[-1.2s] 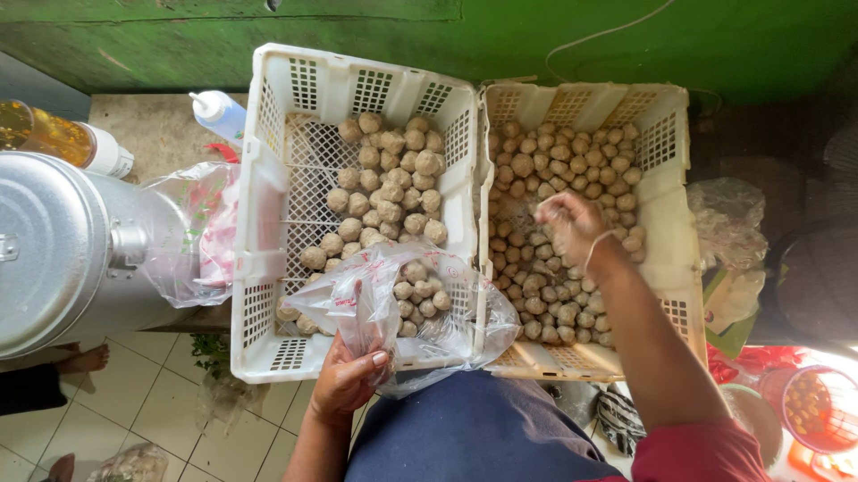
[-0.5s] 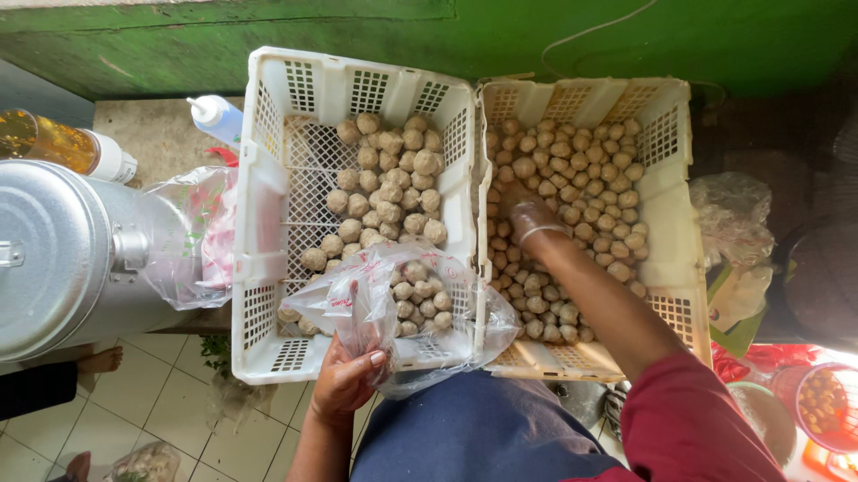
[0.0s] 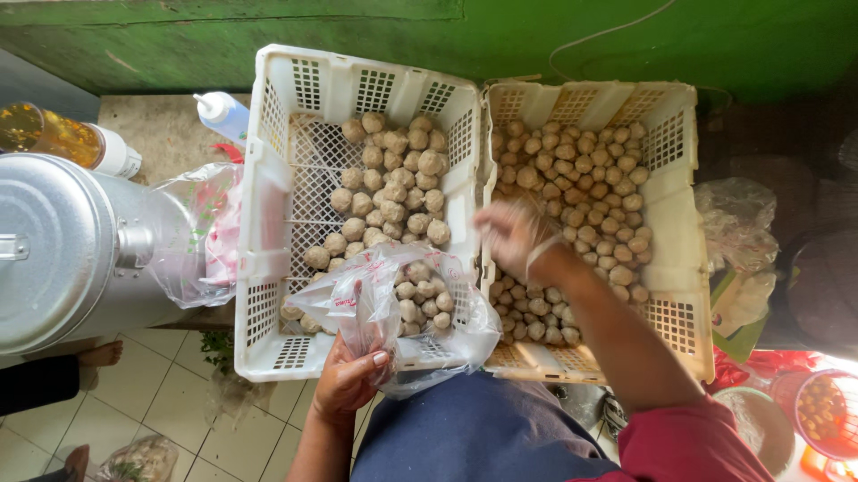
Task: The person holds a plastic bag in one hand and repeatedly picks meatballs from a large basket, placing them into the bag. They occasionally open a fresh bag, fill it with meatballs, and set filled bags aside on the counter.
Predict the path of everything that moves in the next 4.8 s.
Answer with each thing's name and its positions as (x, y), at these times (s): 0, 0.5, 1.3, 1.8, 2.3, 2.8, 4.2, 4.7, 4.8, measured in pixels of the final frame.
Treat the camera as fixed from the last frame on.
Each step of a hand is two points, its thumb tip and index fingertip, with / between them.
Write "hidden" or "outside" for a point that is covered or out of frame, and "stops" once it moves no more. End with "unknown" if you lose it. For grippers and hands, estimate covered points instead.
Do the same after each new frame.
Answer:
left hand: (383, 359)/(360, 285) (383, 357)/(361, 284) (390, 351)/(379, 293) (389, 356)/(376, 295) (384, 359)/(359, 286) (388, 360)/(363, 286) stops
right hand: (481, 237)/(472, 224) (508, 206)/(514, 198) (518, 187)/(522, 180) (522, 212)/(518, 215) (498, 189)/(500, 182) (498, 257)/(493, 244) (513, 215)/(499, 199) (514, 218)/(506, 209) (505, 205)/(502, 203)

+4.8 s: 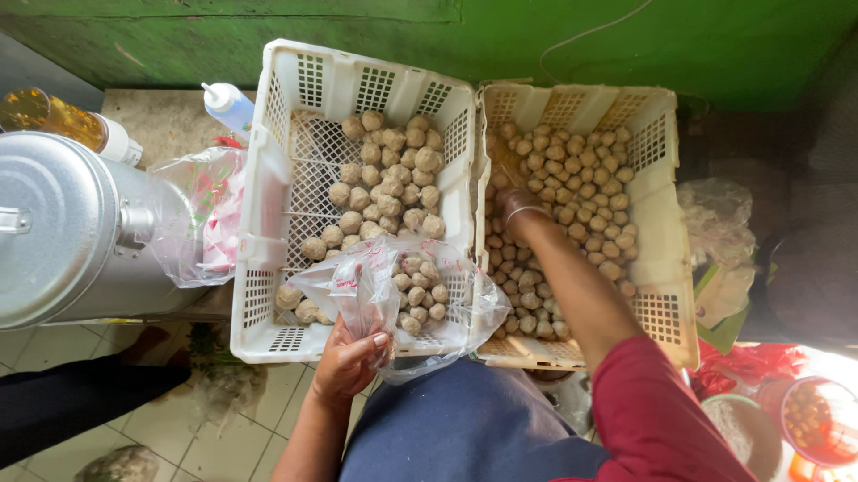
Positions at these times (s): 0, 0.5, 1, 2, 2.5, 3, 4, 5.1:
clear plastic bag with red print: (399, 297) (393, 297) (398, 296) (387, 293) (382, 295) (381, 300) (391, 295) (382, 299)
left hand: (382, 340)/(365, 278) (379, 343)/(362, 284) (381, 344)/(356, 274) (384, 346)/(361, 277) (382, 339)/(362, 279) (355, 332)/(343, 285) (348, 306)/(370, 279) (352, 340)/(348, 291)
right hand: (498, 205)/(495, 203) (464, 235)/(454, 227) (511, 201)/(503, 193) (536, 202)/(538, 196) (443, 305)/(433, 279) (469, 345)/(448, 283) (503, 212)/(500, 217) (430, 283)/(415, 274)

